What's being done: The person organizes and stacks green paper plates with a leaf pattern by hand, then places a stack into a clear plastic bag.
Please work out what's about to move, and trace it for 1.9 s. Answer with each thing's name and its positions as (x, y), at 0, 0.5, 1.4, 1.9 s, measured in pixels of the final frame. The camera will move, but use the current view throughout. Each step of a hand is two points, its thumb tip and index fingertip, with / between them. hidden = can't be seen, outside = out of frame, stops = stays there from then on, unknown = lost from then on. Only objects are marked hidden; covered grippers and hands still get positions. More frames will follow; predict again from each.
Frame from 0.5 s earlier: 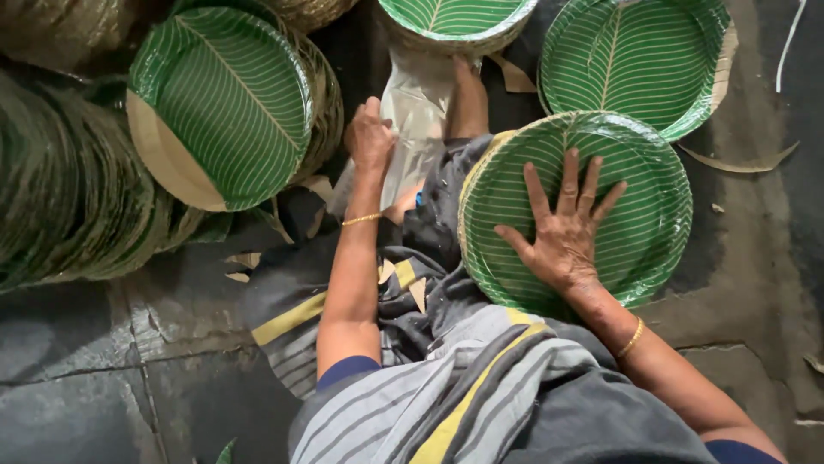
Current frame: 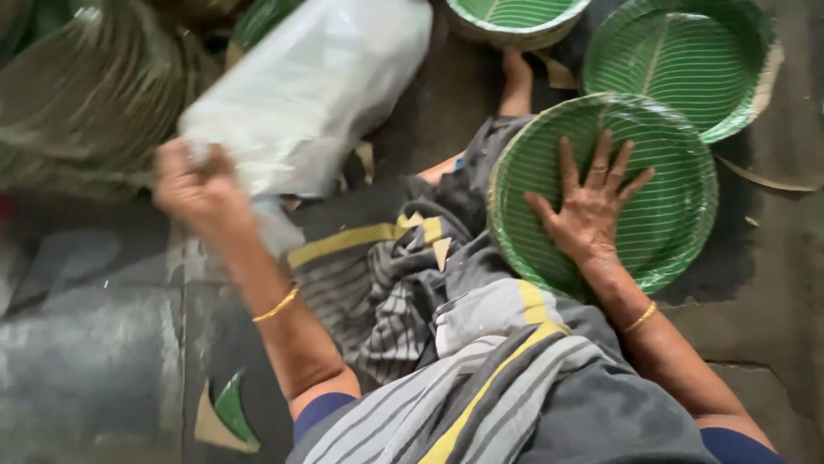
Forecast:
bundle of clear plastic bags: (306, 93) (231, 249) (252, 270) (225, 287)
left hand: (214, 149)/(209, 152) (190, 337)/(177, 342) (324, 237)/(304, 225) (252, 245)/(256, 244)
right hand: (524, 200)/(560, 142) (534, 183)/(582, 126) (528, 184)/(572, 127) (533, 192)/(570, 135)

